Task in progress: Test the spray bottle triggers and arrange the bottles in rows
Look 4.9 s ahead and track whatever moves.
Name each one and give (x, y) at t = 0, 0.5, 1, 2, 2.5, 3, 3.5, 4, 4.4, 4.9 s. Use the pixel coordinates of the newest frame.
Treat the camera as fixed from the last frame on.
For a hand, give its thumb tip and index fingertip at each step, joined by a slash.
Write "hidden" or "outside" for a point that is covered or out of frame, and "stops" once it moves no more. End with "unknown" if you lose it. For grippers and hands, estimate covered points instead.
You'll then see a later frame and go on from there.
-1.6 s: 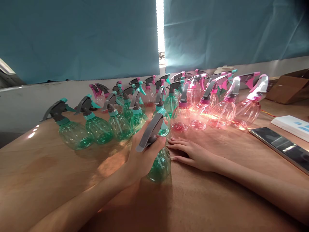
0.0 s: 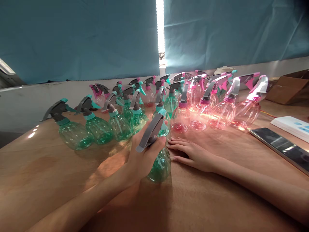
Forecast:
green spray bottle with grey trigger head: (157, 154) (157, 154) (157, 156) (157, 153) (69, 176) (35, 161) (50, 144) (49, 144) (46, 141) (46, 141)
green spray bottle with grey trigger head: (72, 130) (72, 130) (72, 130) (72, 130) (72, 130) (72, 130) (72, 130) (72, 130) (68, 147) (62, 156)
left hand: (163, 136)/(166, 126) (163, 138)/(160, 137) (163, 140)/(157, 143) (162, 138)/(164, 124) (65, 159)/(64, 163) (21, 144)/(31, 143) (34, 126)/(41, 125) (36, 126)/(36, 126) (28, 140)/(15, 135) (50, 146)/(39, 140)
right hand: (173, 160)/(166, 148) (173, 161)/(165, 147) (173, 160)/(165, 147) (172, 160)/(165, 149) (117, 154)/(115, 146) (57, 148)/(74, 127) (56, 144)/(75, 127) (54, 147)/(72, 134) (51, 155)/(72, 139) (46, 165)/(67, 152)

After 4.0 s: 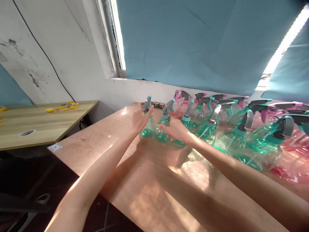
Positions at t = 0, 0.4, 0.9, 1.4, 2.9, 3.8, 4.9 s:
green spray bottle with grey trigger head: (163, 125) (163, 129) (166, 136) (166, 134) outside outside outside
left hand: (152, 106)/(147, 105) (148, 114)/(138, 107) (152, 124)/(144, 116) (149, 125)/(144, 117) outside outside outside
right hand: (159, 125)/(165, 120) (159, 131)/(167, 125) (163, 138)/(170, 135) (163, 136)/(170, 130) (307, 217)/(280, 186) (299, 216)/(272, 182) (302, 214)/(274, 187)

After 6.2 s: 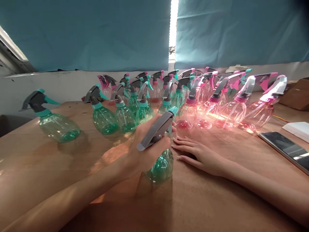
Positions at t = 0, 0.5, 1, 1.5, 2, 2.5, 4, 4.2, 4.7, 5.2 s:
left hand: (168, 138)/(173, 133) (166, 138)/(169, 135) (168, 133)/(173, 125) (168, 132)/(168, 128) (168, 132)/(171, 126) (168, 132)/(171, 125) (170, 136)/(180, 119) (169, 136)/(179, 118) (170, 136)/(180, 121) (172, 142)/(184, 117)

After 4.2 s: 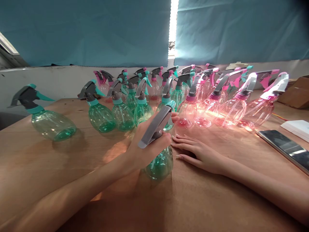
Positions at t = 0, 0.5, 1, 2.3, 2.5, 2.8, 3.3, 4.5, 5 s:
left hand: (169, 134)/(179, 116) (170, 135)/(180, 119) (171, 140)/(184, 115) (169, 139)/(178, 130) (174, 140)/(186, 125) (174, 139)/(186, 123) (174, 138)/(186, 117) (173, 141)/(185, 119) (172, 140)/(180, 127)

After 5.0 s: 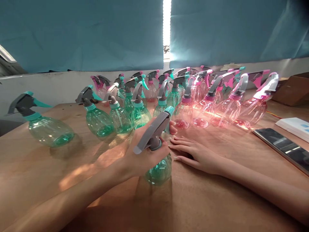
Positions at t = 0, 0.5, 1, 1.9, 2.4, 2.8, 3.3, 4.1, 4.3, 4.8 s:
green spray bottle with grey trigger head: (157, 154) (157, 156) (122, 159) (69, 133) (72, 127) (74, 126) (71, 122) stops
green spray bottle with grey trigger head: (97, 117) (97, 117) (97, 117) (97, 117) (97, 117) (98, 123) (96, 135) (162, 152) (162, 152) (158, 151)
left hand: (167, 143)/(175, 130) (167, 143)/(174, 124) (133, 147)/(127, 123) (66, 118)/(69, 116) (72, 111)/(75, 113) (75, 117)/(70, 114) (59, 147)/(55, 136) (169, 137)/(174, 124) (168, 136)/(173, 122) (165, 136)/(169, 130)
right hand: (177, 160)/(167, 147) (177, 160)/(167, 148) (152, 187)/(146, 152) (81, 128)/(100, 112) (80, 129)/(96, 118) (85, 133)/(97, 122) (82, 147)/(93, 133) (161, 181)/(162, 148) (175, 178)/(166, 147) (174, 165)/(166, 143)

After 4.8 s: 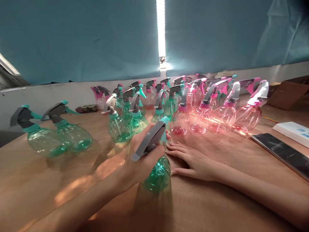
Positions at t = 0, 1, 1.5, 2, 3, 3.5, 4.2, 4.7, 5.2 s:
left hand: (162, 147)/(166, 141) (168, 145)/(172, 125) (167, 147)/(172, 130) unknown
right hand: (173, 175)/(165, 152) (171, 164)/(163, 153) (168, 162)/(161, 152) (169, 161)/(162, 150) stops

